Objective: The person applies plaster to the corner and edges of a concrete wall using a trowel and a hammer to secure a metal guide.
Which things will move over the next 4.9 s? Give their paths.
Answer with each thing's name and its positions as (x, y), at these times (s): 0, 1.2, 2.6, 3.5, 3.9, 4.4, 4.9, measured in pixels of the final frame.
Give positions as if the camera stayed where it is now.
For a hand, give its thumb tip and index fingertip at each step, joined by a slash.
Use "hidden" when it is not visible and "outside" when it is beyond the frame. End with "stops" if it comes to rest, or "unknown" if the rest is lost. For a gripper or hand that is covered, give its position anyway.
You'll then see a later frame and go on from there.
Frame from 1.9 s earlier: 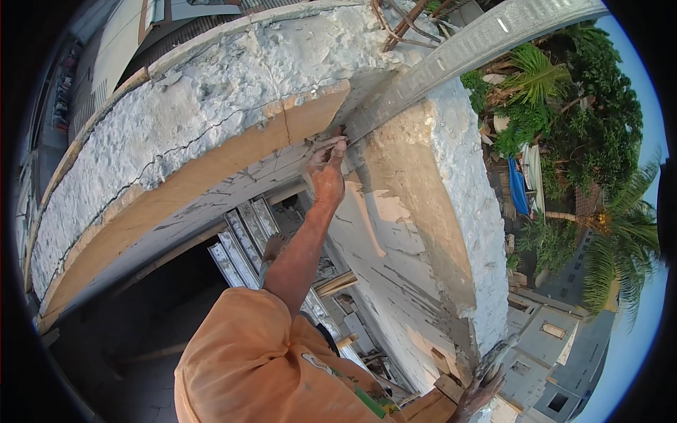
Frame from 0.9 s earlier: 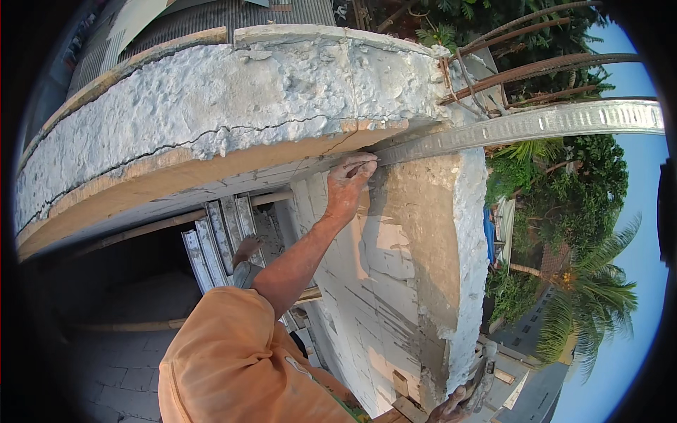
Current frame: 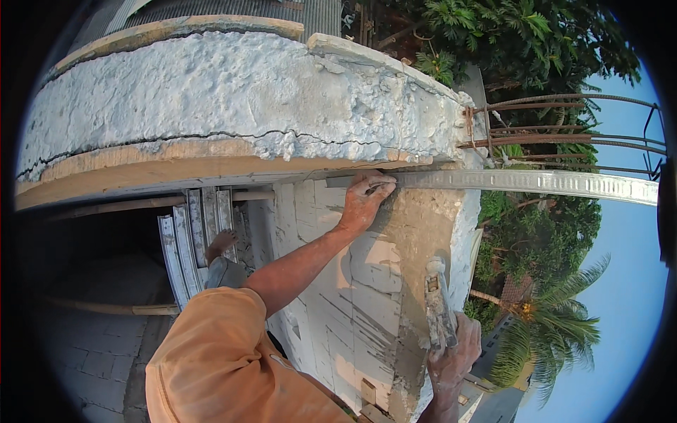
claw hammer with wooden handle: (439, 307) (422, 271) (385, 234) (377, 253) (380, 243) (385, 245) (399, 246)
right hand: (430, 337)/(455, 314) (416, 288)/(441, 275) (388, 250)/(414, 238) (396, 262)/(414, 250) (401, 256)/(415, 247) (389, 265)/(416, 250) (404, 259)/(433, 249)

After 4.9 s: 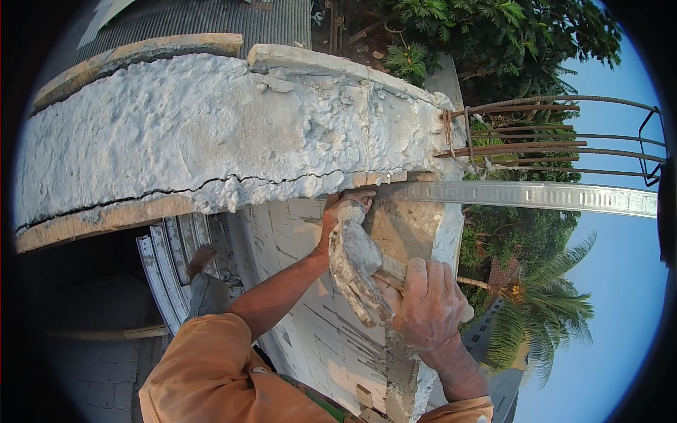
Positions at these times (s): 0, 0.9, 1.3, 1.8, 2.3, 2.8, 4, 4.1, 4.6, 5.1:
claw hammer with wooden handle: (376, 269) (399, 260) (382, 306) (356, 310) (368, 283) (414, 235) (435, 246) (424, 251) (407, 231) (414, 232)
left hand: (370, 210)/(370, 196) (357, 212)/(352, 192) (346, 202)/(342, 181) (349, 202)/(346, 184) (346, 198)/(343, 176) (349, 204)/(367, 181) stops
right hand: (382, 281)/(412, 269) (395, 286)/(418, 275) (366, 333)/(381, 327) (352, 331)/(367, 325) (359, 309)/(374, 301) (404, 259)/(411, 250) (408, 272)/(420, 253) (396, 274)/(412, 257) (396, 268)/(409, 257) (392, 260)/(404, 252)

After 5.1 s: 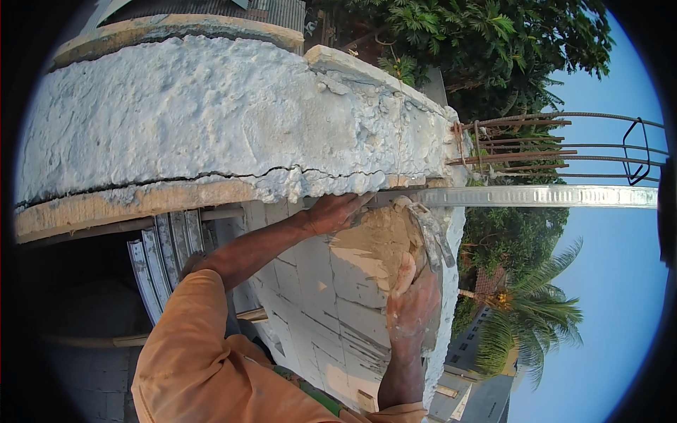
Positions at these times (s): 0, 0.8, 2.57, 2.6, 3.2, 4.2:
claw hammer with wooden handle: (425, 235) (415, 233) (361, 261) (361, 268) (429, 375) (435, 388)
left hand: (350, 214)/(372, 190) (347, 218)/(369, 194) (343, 206)/(353, 182) (345, 206)/(358, 183) (335, 203)/(337, 180) (287, 186)/(289, 182)
right hand: (406, 261)/(416, 254) (403, 259)/(416, 251) (355, 280)/(375, 281) (354, 289)/(374, 290) (415, 371)/(418, 368) (433, 378)/(423, 382)

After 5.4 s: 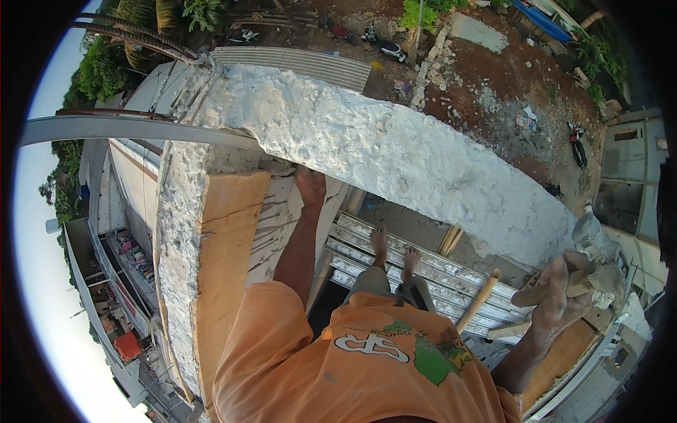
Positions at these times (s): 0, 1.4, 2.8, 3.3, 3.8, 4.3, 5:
claw hammer with wooden handle: (577, 283) (575, 241) (557, 207) (564, 221) (560, 219) (555, 226) (545, 210)
left hand: (317, 166)/(314, 160) (330, 161)/(312, 153) (305, 144)/(292, 141) (304, 150)/(291, 145) (327, 179)/(316, 171) (387, 244)/(376, 229) (492, 216)/(506, 189)
right hand: (559, 260)/(565, 254) (549, 243)/(556, 240) (534, 231)/(543, 228) (542, 244)/(549, 241) (540, 244)/(547, 237) (536, 250)/(543, 235) (525, 244)/(542, 221)

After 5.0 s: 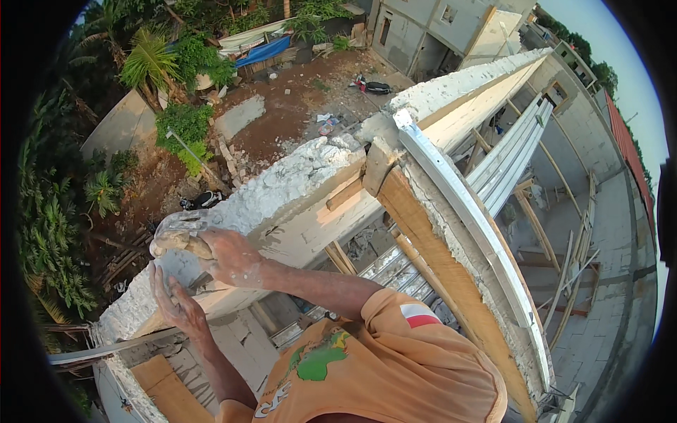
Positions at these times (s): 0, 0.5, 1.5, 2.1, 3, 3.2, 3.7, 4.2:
claw hammer with wooden handle: (190, 241) (362, 250) (522, 366) (537, 374) (532, 357) (529, 366) (528, 366) (531, 374)
left hand: (172, 280)/(159, 268) (202, 218)/(188, 197) (213, 202)/(207, 197) (207, 194)/(209, 184) (210, 205)/(204, 193) (207, 198)/(201, 188) (200, 196)/(195, 186) (227, 211)/(211, 203)
right hand: (206, 262)/(205, 241) (351, 271)/(355, 252) (505, 357)/(510, 356) (531, 366)/(532, 367) (528, 351)/(536, 353) (525, 360)/(533, 360) (524, 357)/(529, 359) (531, 363)/(536, 361)

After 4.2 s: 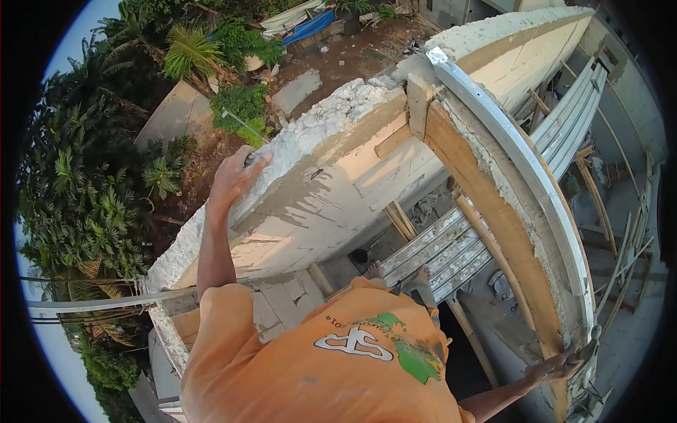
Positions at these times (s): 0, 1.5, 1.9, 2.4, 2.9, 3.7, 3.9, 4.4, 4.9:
claw hammer with wooden handle: (577, 357) (436, 230) (366, 141) (291, 124) (279, 147) (276, 144) (274, 141) (284, 134) (292, 126)
left hand: (269, 159)/(255, 156) (275, 161)/(256, 166) (274, 167)/(255, 170) (274, 176)/(254, 173) (274, 176)/(254, 169) (271, 173)/(256, 170) (261, 170)/(250, 165) (268, 274)/(261, 269) (254, 352)/(256, 347)
right hand: (579, 344)/(583, 343) (419, 243)/(428, 232) (341, 156)/(342, 145) (283, 147)/(280, 130) (280, 162)/(274, 143) (285, 159)/(275, 141) (283, 157)/(274, 139) (279, 153)/(270, 135) (280, 147)/(283, 126)

